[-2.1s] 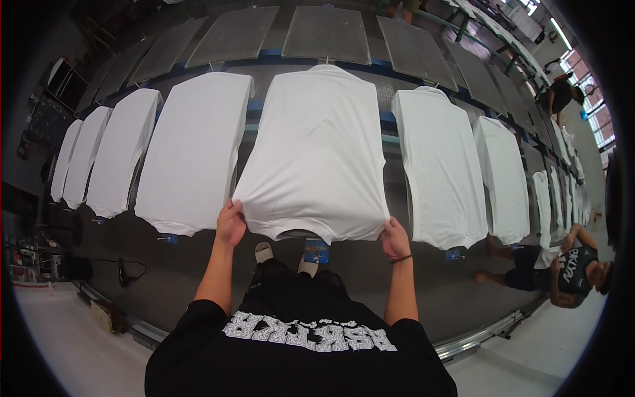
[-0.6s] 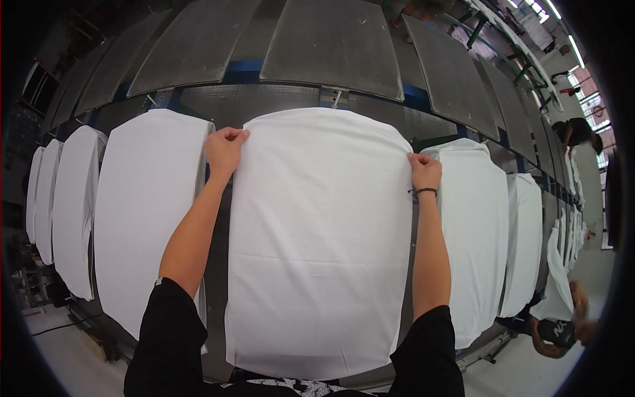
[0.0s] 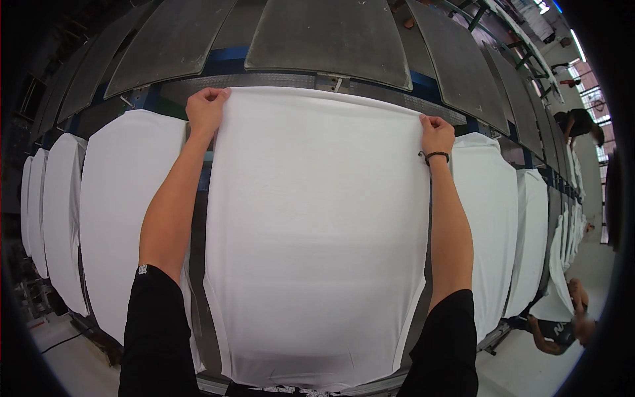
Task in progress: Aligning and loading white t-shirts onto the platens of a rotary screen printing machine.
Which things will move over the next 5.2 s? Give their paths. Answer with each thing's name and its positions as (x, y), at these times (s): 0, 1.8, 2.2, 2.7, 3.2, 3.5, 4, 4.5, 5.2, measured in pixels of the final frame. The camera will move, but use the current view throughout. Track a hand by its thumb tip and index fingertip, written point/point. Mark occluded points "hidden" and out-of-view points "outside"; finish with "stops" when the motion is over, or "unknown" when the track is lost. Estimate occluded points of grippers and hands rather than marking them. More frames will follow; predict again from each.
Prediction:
white t-shirt: (317, 223) (313, 289) (314, 292) (322, 284) (316, 275) (315, 260) (318, 253) (316, 239) (319, 253)
left hand: (228, 90)/(224, 94) (225, 345)/(220, 342) (231, 351)/(227, 348) (226, 351)/(224, 350) (222, 307)/(220, 302) (209, 269)/(208, 265) (231, 129)/(233, 131) (237, 112)/(235, 116) (212, 181)/(208, 168)
right hand: (424, 116)/(427, 122) (395, 338)/(396, 337) (393, 343)/(394, 339) (395, 337)/(395, 333) (405, 267)/(404, 264) (416, 257)/(414, 254) (418, 169)/(418, 169) (424, 137)/(425, 143) (423, 203)/(426, 198)

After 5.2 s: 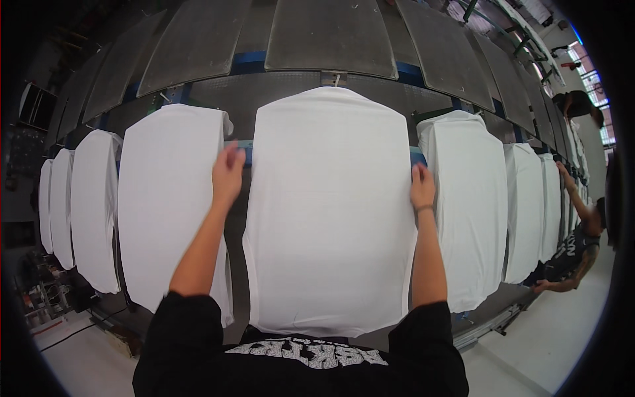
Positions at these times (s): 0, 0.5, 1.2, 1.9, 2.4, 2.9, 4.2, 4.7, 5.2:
white t-shirt: (330, 208) (330, 221) (332, 233) (329, 234) (331, 239) (328, 228) (331, 248) stops
left hand: (244, 155)/(238, 146) (257, 307)/(248, 305) (251, 303)/(252, 303) (254, 307)/(251, 304) (258, 312)/(256, 307) (256, 307)/(256, 303) (322, 319)/(325, 316) (321, 317)/(321, 314) (315, 333)/(326, 324)
right hand: (415, 168)/(418, 165) (396, 300)/(404, 293) (399, 293)/(396, 290) (397, 292)/(400, 289) (396, 301)/(398, 291) (393, 297)/(391, 294) (347, 316)/(346, 312) (347, 304)/(348, 300) (343, 334)/(339, 328)

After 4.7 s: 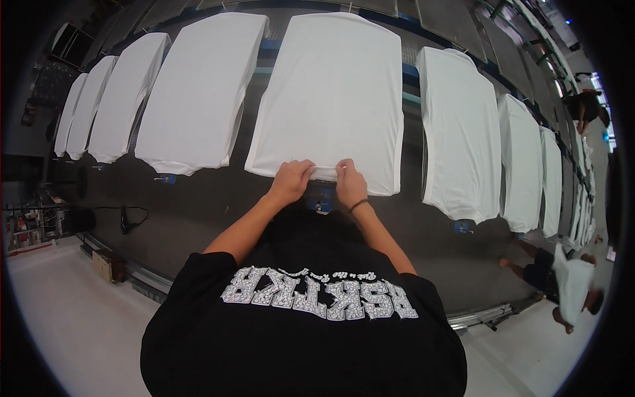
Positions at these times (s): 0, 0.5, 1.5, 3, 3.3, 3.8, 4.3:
left hand: (313, 170)/(313, 169) (304, 199)/(316, 189) (300, 199)/(315, 186) (258, 169)/(250, 161) (248, 173)/(250, 170) (247, 171)/(245, 167) (248, 153)/(246, 159)
right hand: (340, 167)/(342, 167) (333, 201)/(329, 190) (339, 207)/(327, 190) (393, 194)/(396, 189) (390, 199)/(392, 193) (396, 190)/(400, 185) (397, 174)/(389, 177)

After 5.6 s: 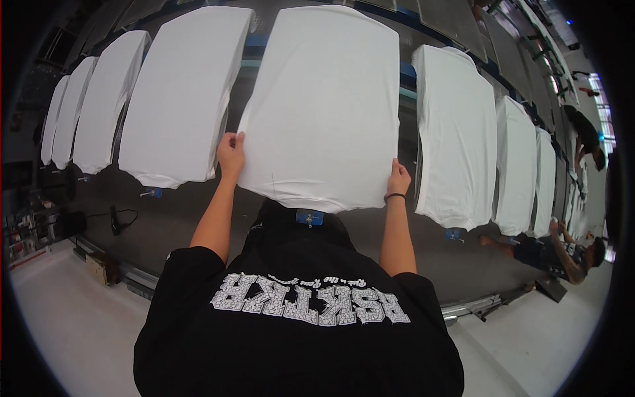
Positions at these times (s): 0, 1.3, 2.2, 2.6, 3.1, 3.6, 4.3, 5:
left hand: (243, 132)/(240, 139) (250, 101)/(255, 107) (238, 144)/(244, 155) (227, 153)/(240, 164) (221, 175)/(235, 176) (222, 170)/(238, 165) (305, 211)/(310, 195) (303, 212)/(308, 201)
right hand: (395, 157)/(390, 163) (396, 136)/(389, 139) (390, 172)/(380, 178) (391, 181)/(380, 188) (391, 195)/(381, 192) (390, 190)/(380, 184) (320, 211)/(322, 204) (321, 212)/(321, 205)

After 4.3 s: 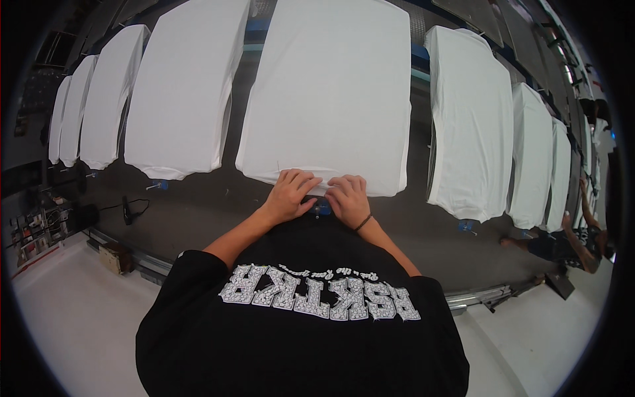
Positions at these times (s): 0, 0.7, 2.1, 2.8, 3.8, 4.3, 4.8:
white t-shirt: (329, 93) (330, 92) (336, 87) (333, 89) (339, 88) (337, 81) (330, 88)
left hand: (313, 199)/(318, 183) (311, 201)/(317, 190) (290, 109)/(271, 84) (256, 91)/(265, 98) (268, 52)/(270, 58) outside/(290, 7) (312, 5)/outside
right hand: (329, 199)/(331, 192) (330, 201)/(330, 194) (371, 155)/(397, 135) (409, 121)/(399, 122) (421, 90)/(411, 91) (411, 28)/(412, 40) (400, 32)/(417, 26)

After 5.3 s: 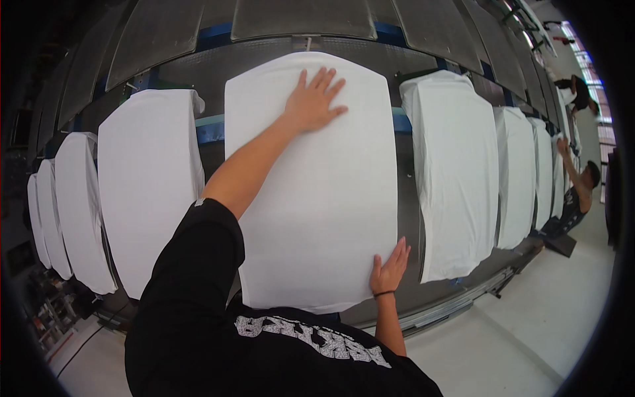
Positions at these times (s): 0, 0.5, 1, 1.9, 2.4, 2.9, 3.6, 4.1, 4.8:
white t-shirt: (456, 174) (456, 174) (456, 174) (456, 174) (456, 174) (456, 174) (456, 174) (456, 174) (444, 182)
left hand: (342, 113)/(344, 85) (302, 133)/(304, 104) (314, 291)/(322, 268) (349, 279)/(350, 259) (309, 285)/(298, 264) (326, 287)/(322, 263) (262, 257)/(231, 242) (257, 253)/(232, 243) (409, 267)/(405, 267)
right hand: (377, 256)/(403, 241) (384, 251)/(402, 238) (380, 249)/(395, 238) (378, 244)/(396, 231) (373, 246)/(396, 230) (337, 278)/(347, 256) (370, 236)/(402, 218) (370, 245)/(395, 222) (484, 237)/(484, 234)

